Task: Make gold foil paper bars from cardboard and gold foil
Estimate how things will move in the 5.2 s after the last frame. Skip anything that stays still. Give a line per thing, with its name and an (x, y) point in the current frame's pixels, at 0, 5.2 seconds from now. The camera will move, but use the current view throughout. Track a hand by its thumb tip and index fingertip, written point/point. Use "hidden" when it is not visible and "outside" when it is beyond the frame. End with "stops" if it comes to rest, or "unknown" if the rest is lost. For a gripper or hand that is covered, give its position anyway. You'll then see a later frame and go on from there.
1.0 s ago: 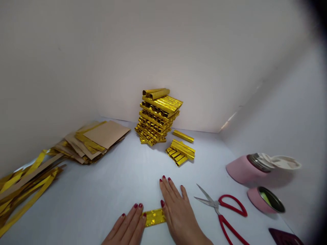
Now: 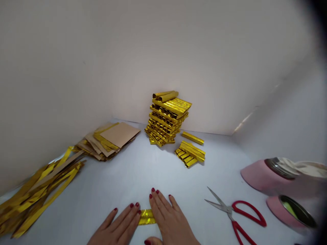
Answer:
left hand: (137, 243)/(146, 217) (140, 180)/(144, 188)

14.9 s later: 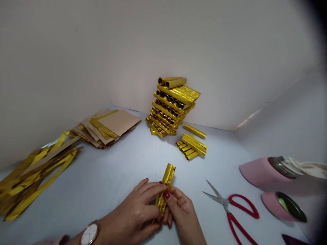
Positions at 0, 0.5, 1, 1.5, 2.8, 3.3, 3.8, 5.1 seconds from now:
folded gold foil bar: (163, 195) (163, 195) (152, 206) (151, 208) (149, 210) (148, 211) (148, 212) (146, 212)
left hand: (155, 220)/(163, 225) (160, 228)/(167, 222) (150, 190)/(155, 170) (148, 194)/(161, 179) (149, 185)/(156, 182) (149, 185)/(152, 185) (147, 186)/(147, 188) (154, 190)/(152, 188)
right hand: (165, 191)/(159, 192) (165, 191)/(158, 192) (153, 206)/(148, 203) (153, 206)/(147, 205) (148, 214)/(146, 214) (147, 215)/(143, 212) (145, 222)/(144, 216) (145, 225)/(140, 221)

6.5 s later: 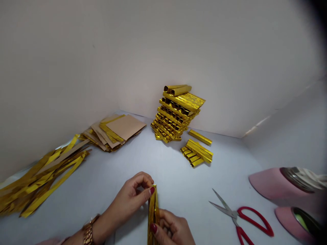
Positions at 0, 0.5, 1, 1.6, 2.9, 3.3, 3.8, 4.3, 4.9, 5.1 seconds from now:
folded gold foil bar: (153, 216) (153, 216) (152, 217) (160, 197) (168, 200) stops
left hand: (155, 188)/(152, 193) (154, 188)/(150, 193) (157, 188)/(157, 189) (148, 175)/(148, 177) (162, 209)/(172, 198) (163, 207)/(173, 197) (162, 204)/(171, 194) (163, 205)/(172, 197) (162, 203)/(168, 200) (162, 203)/(169, 201)
right hand: (152, 224)/(146, 222) (152, 223)/(146, 224) (151, 226)/(145, 227) (175, 198)/(171, 190) (182, 200)/(183, 194) (186, 198)/(184, 193) (180, 197)/(182, 197) (184, 197)/(181, 200) (187, 201)/(181, 208) (186, 200)/(182, 209)

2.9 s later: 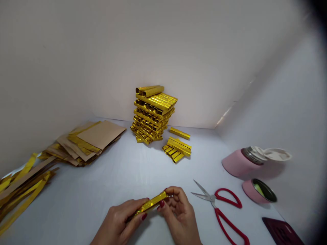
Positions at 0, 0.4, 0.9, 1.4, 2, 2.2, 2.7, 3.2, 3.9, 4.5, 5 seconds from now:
right hand: (163, 199)/(164, 193) (165, 197)/(165, 192) (161, 197)/(164, 197) (164, 196)/(162, 200) (165, 200)/(161, 209) (164, 200)/(162, 209) (162, 198)/(163, 209) (163, 195)/(160, 199) (163, 195)/(159, 205) (159, 200)/(158, 198) (161, 200)/(167, 200)

